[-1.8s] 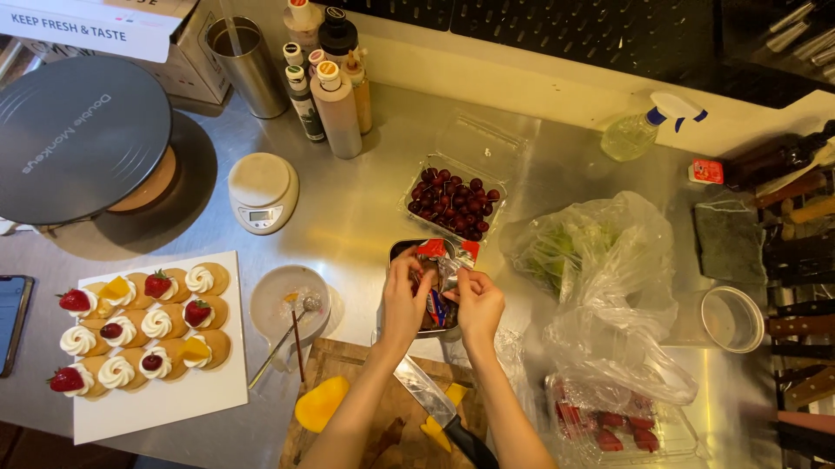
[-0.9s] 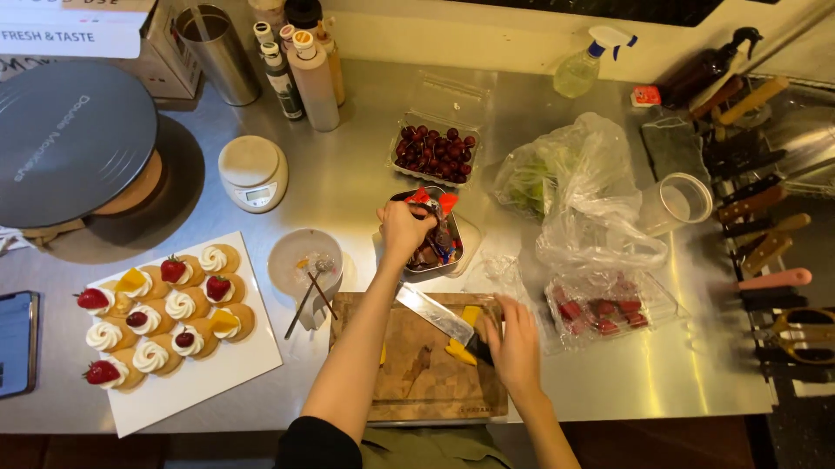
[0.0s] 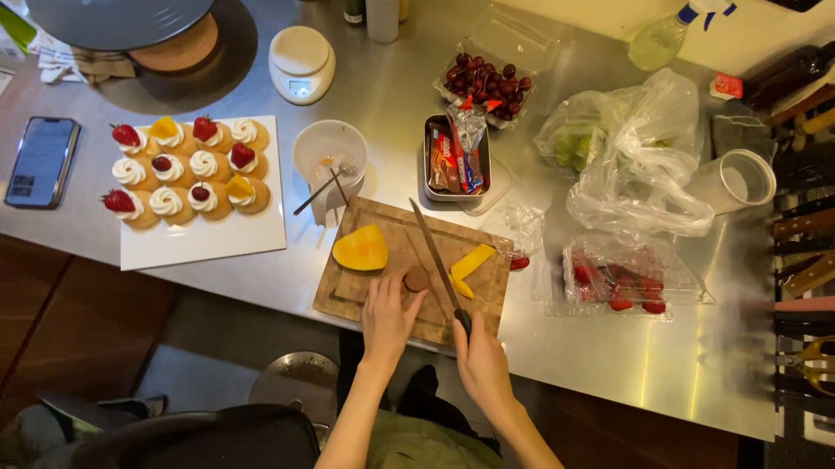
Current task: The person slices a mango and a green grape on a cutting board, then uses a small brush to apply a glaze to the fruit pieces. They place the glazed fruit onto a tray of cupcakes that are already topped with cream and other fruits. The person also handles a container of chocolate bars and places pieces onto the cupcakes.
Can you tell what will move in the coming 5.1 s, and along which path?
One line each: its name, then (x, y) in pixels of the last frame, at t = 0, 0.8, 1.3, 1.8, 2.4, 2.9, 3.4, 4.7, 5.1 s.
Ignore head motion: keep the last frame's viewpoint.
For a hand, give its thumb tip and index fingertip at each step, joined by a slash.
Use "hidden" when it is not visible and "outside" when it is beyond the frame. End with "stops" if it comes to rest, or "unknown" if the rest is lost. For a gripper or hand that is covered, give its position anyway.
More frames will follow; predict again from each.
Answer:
black-handled knife: (444, 276) (437, 303) (426, 285) (469, 264) (464, 272) stops
chocolate cookie half: (415, 279) hidden hidden (382, 291) (225, 259) (235, 294) (271, 165) (246, 139) (223, 141)
left hand: (420, 291)/(406, 275) (417, 294)/(416, 278) (419, 293)/(416, 275) (390, 308)/(357, 284) (209, 272)/(184, 254) (196, 314)/(185, 301) (211, 317)/(206, 279) (182, 298)/(175, 273) (174, 306)/(190, 299)
right hand: (456, 325)/(463, 334) (455, 346)/(468, 360) (445, 326)/(458, 341) (484, 303)/(501, 295) (251, 273)/(252, 260) (272, 305)/(269, 295) (287, 174)/(293, 167) (254, 140)/(256, 124) (413, 218)/(415, 211)

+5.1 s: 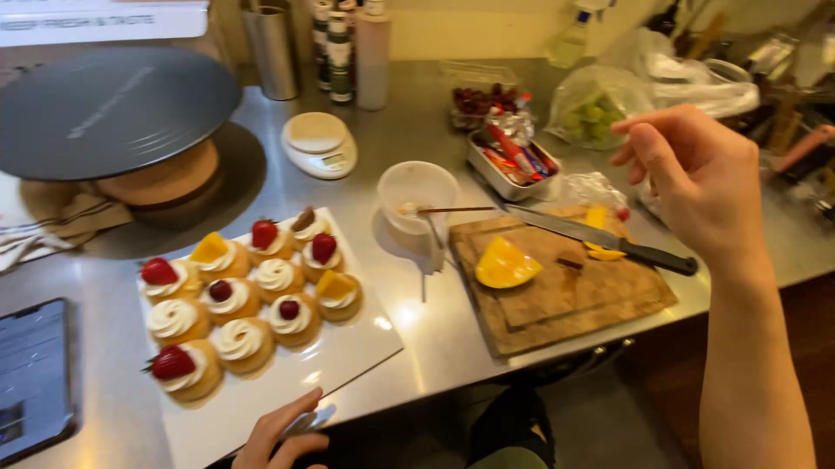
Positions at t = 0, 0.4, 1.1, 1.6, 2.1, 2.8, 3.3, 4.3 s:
chocolate cookie half: (570, 263) (560, 260) (599, 249) (578, 210) (249, 286) (275, 268) (251, 301) (261, 306)
left hand: (327, 461)/(329, 447) (436, 427)/(437, 389) outside/(314, 445) (100, 431)/(106, 394) (88, 433)/(97, 399) (99, 416)/(103, 392) (107, 407)/(104, 388) (108, 408)/(106, 391)
right hand: (637, 124)/(619, 129) (562, 254)/(550, 248) (606, 251)/(602, 230) (583, 220)/(584, 211) (250, 298)/(251, 285) (273, 278)/(274, 266) (248, 313)/(250, 302) (256, 316)/(251, 307)

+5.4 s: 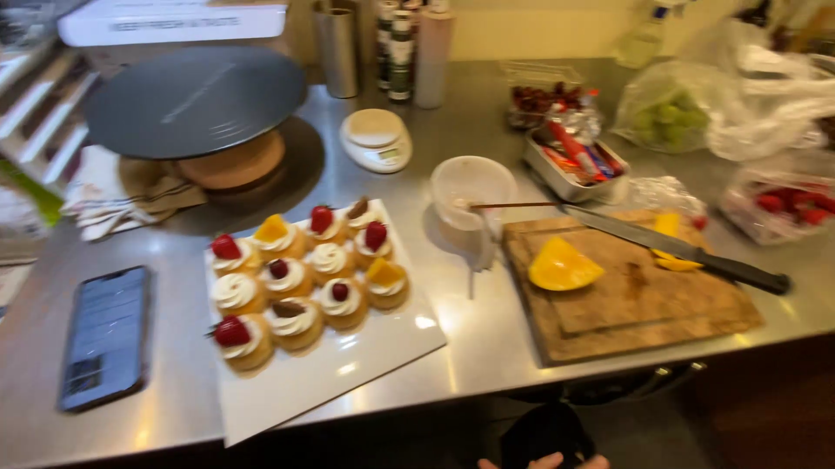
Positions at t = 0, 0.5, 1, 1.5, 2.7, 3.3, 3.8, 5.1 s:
black-handled knife: (678, 249) (678, 249) (678, 249) (678, 249) (678, 249) (706, 256) (776, 316) (694, 309)
clear plastic bag of green grapes: (711, 104) (711, 104) (709, 92) (671, 119) (692, 114) stops
left hand: (501, 388)/(486, 350) (705, 378)/(712, 315) (694, 142)/(700, 138) (633, 138)/(630, 147) (693, 123)/(694, 105) (707, 109)/(700, 99) (685, 129)/(694, 127) (642, 277)/(633, 254)
right hand: (556, 426)/(566, 401) (771, 316)/(763, 289) (824, 114)/(804, 100) (747, 67)/(771, 38) (745, 354)/(728, 340) (721, 306)/(710, 283) (813, 392)/(783, 388) (718, 380)/(732, 391)

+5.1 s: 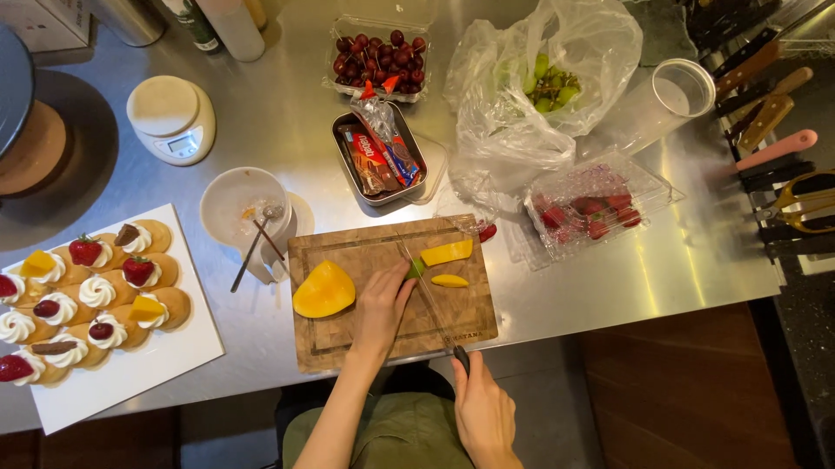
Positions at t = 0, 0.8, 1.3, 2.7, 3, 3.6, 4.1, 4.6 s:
black-handled knife: (441, 319) (441, 318) (445, 312) (443, 324) (435, 294) (455, 304) stops
small wooden-handled glaze brush: (267, 237) (267, 237) (267, 237) (267, 237) (267, 237) (242, 206) (169, 366) (85, 455)
green grape piece: (415, 267) (418, 260) (411, 262) (399, 255) (294, 289) (178, 386) (140, 401) (125, 431)
left hand: (415, 284)/(410, 264) (387, 267)/(383, 242) (416, 276)/(406, 252) (407, 271)/(391, 242) (302, 302)/(291, 282) (177, 402)/(166, 380) (132, 425)/(123, 405) (117, 455)/(100, 441)
right hand: (453, 367)/(469, 370) (459, 373)/(475, 369) (465, 365)/(475, 358) (462, 375)/(476, 374) (442, 356)/(465, 338) (262, 181)/(268, 192) (218, 326)/(230, 322) (119, 413)/(146, 402)

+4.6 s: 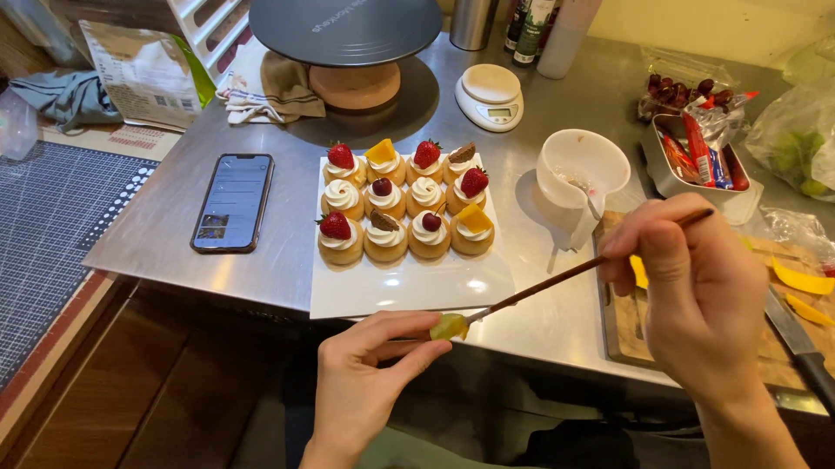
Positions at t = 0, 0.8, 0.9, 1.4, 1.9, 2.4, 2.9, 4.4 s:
small wooden-handled glaze brush: (581, 268) (618, 251) (618, 260) (646, 262) outside outside outside (767, 298)
green grape piece: (447, 327) (389, 230) (393, 228) (391, 236) (379, 242) stops
green grape piece: (745, 242) (745, 242) (745, 242) (745, 242) (745, 242) hidden hidden (532, 320)
left hand: (446, 348)/(439, 320) (385, 245)/(384, 231) (387, 239)/(387, 226) (386, 244)/(381, 236) (709, 250)/(732, 246) (717, 255)/(719, 257) (723, 259)/(736, 255) (545, 342)/(545, 316)
right hand: (661, 221)/(623, 247) (740, 245)/(693, 252) (749, 262)/(702, 267) (756, 291)/(748, 276) outside outside outside outside/(830, 279)

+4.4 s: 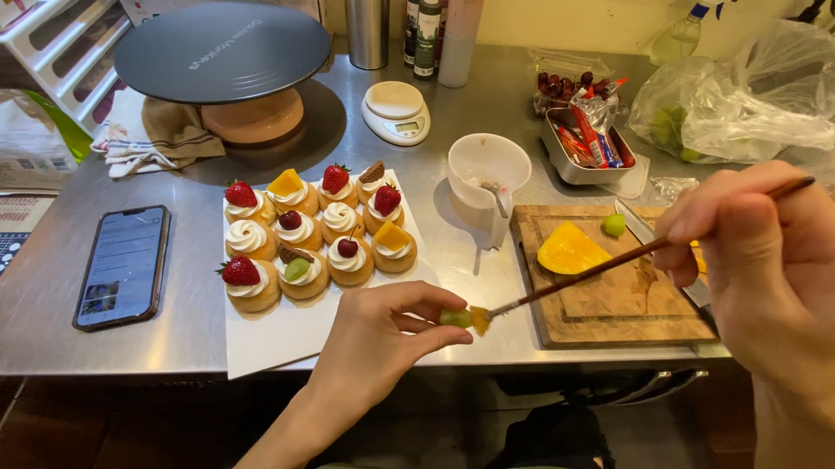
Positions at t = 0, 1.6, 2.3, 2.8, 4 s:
small wooden-handled glaze brush: (633, 254) (659, 227) (549, 147) (527, 142) (602, 318)
green grape piece: (455, 318) (373, 182) (381, 178) stops
green grape half: (613, 224) (613, 224) hidden hidden (427, 298)
left hand: (468, 337)/(465, 311) (361, 182)/(357, 190) (368, 139)/(360, 105) (586, 310)/(552, 288) (422, 300)/(429, 269)
right hand: (733, 207)/(684, 226) (757, 250)/(751, 253) (600, 122)/(583, 137) (569, 104)/(555, 122) (737, 339)/(681, 330)

